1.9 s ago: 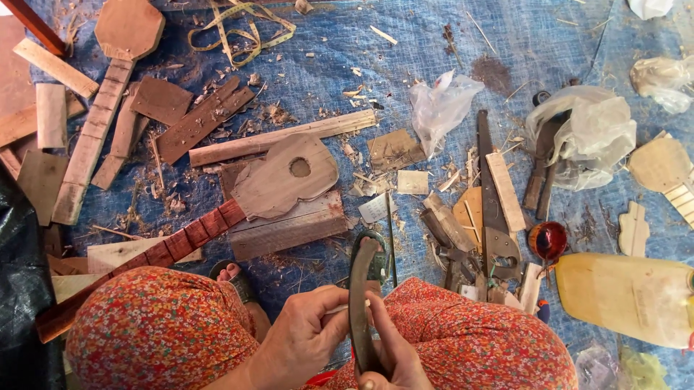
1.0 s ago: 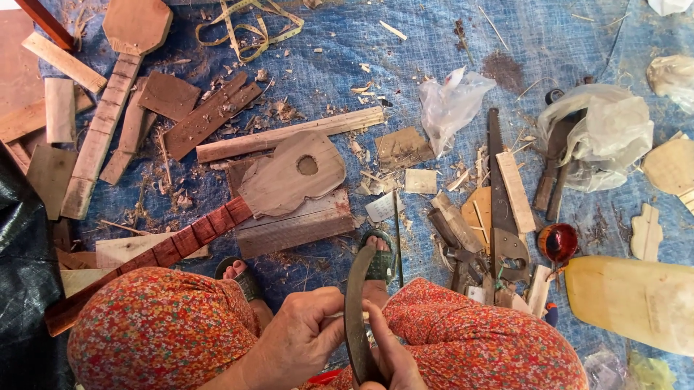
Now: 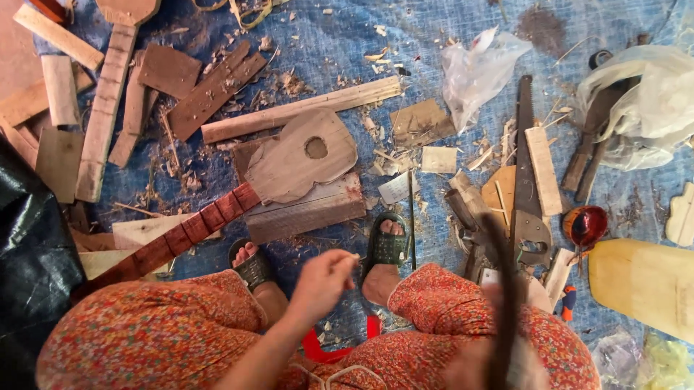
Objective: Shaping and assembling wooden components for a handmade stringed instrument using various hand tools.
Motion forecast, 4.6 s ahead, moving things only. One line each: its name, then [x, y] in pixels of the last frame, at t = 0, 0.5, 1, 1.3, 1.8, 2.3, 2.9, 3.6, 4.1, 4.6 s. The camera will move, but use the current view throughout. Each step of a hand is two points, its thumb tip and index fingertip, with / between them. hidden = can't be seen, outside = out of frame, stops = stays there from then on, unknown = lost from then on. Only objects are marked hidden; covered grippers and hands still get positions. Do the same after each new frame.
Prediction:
curved dark knife: [506, 303] [448, 234] [395, 172] [388, 215] [278, 277] [285, 265] [290, 261] [318, 254] stops
small thin wooden stick: [354, 258] [337, 242] [320, 225] [309, 215] [287, 268] [287, 261] [291, 263] [287, 261] [292, 259] [295, 263]
red plastic stool: [339, 353] [343, 351] [315, 353] [257, 357] stops
left hand: [351, 262]/[360, 264] [279, 332]/[276, 334] [312, 295]/[308, 300] [307, 219]/[314, 226] [274, 280]/[291, 272] [287, 269]/[293, 270] [286, 274]/[301, 267] [299, 261]/[307, 263] [295, 264]/[309, 258] [296, 273]/[308, 265]
right hand: [422, 366]/[415, 285] [450, 274]/[437, 239] [413, 201]/[368, 174] [395, 228]/[363, 216] [288, 348]/[287, 256] [296, 325]/[295, 250] [300, 330]/[298, 253] [346, 317]/[313, 244] [373, 281]/[310, 257] [355, 283]/[305, 262]

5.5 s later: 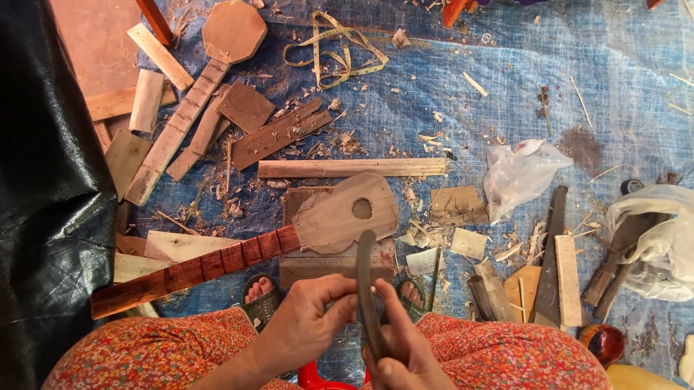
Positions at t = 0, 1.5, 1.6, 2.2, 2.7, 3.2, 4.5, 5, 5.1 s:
left hand: [364, 302]/[376, 298] [343, 294]/[365, 294] [343, 302]/[367, 292] [352, 300]/[366, 298] [346, 286]/[366, 296] [355, 300]/[367, 308] [346, 300]/[372, 309] [341, 309]/[365, 318] [343, 308]/[364, 320]
right hand: [376, 360]/[375, 280] [402, 342]/[370, 280] [402, 344]/[373, 280] [386, 348]/[372, 277] [395, 342]/[371, 279] [375, 349]/[363, 281] [388, 351]/[367, 285] [383, 357]/[366, 287] [381, 358]/[364, 289]

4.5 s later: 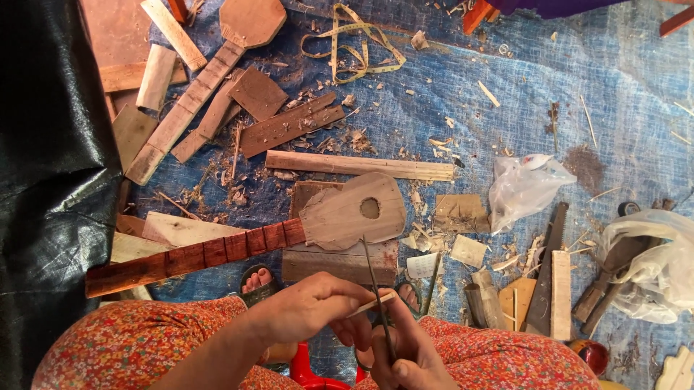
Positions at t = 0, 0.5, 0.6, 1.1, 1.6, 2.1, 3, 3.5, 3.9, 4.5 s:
curved dark knife: [378, 299] [375, 302] [374, 302] [365, 303] [365, 301] [374, 294] [392, 300] stops
small thin wooden stick: [372, 303] [375, 303] [374, 304] [374, 303] [379, 303] [391, 313] [376, 302] stops
left hand: [356, 304]/[380, 314] [349, 312]/[373, 323] [351, 311]/[372, 325] [373, 302]/[372, 330] [363, 312]/[386, 301] [372, 330]/[393, 311] [375, 310]/[377, 323] [375, 310]/[378, 320] stops
right hand: [397, 358]/[373, 289] [391, 364]/[372, 291] [389, 365]/[371, 292] [372, 366]/[366, 293] [369, 366]/[371, 293] [380, 362]/[383, 306] [419, 344]/[373, 293] [417, 343]/[374, 294] [422, 345]/[379, 295] [415, 342]/[374, 294]

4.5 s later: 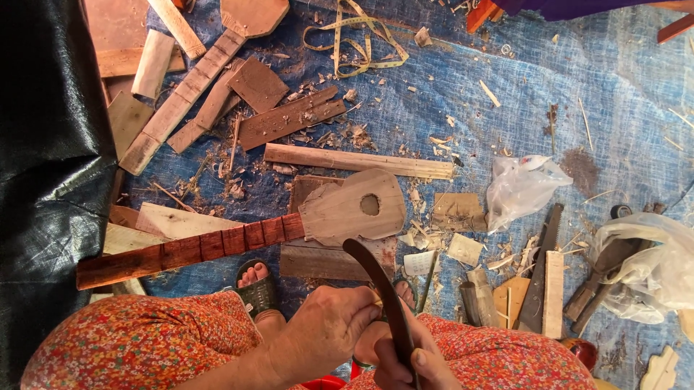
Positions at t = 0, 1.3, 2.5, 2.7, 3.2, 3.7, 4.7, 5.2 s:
curved dark knife: [390, 301] [365, 307] [400, 308] stops
left hand: [375, 313]/[381, 317] [368, 313]/[375, 322] [375, 316]/[378, 328] [377, 314]/[374, 328] [371, 314]/[369, 326] [372, 318]/[376, 320] stops
right hand: [416, 344]/[373, 294] [369, 375]/[371, 295] [434, 349]/[383, 301] [427, 344]/[377, 304] [417, 345]/[373, 308] [425, 348]/[378, 321] [424, 347]/[377, 345] [428, 350]/[382, 334]

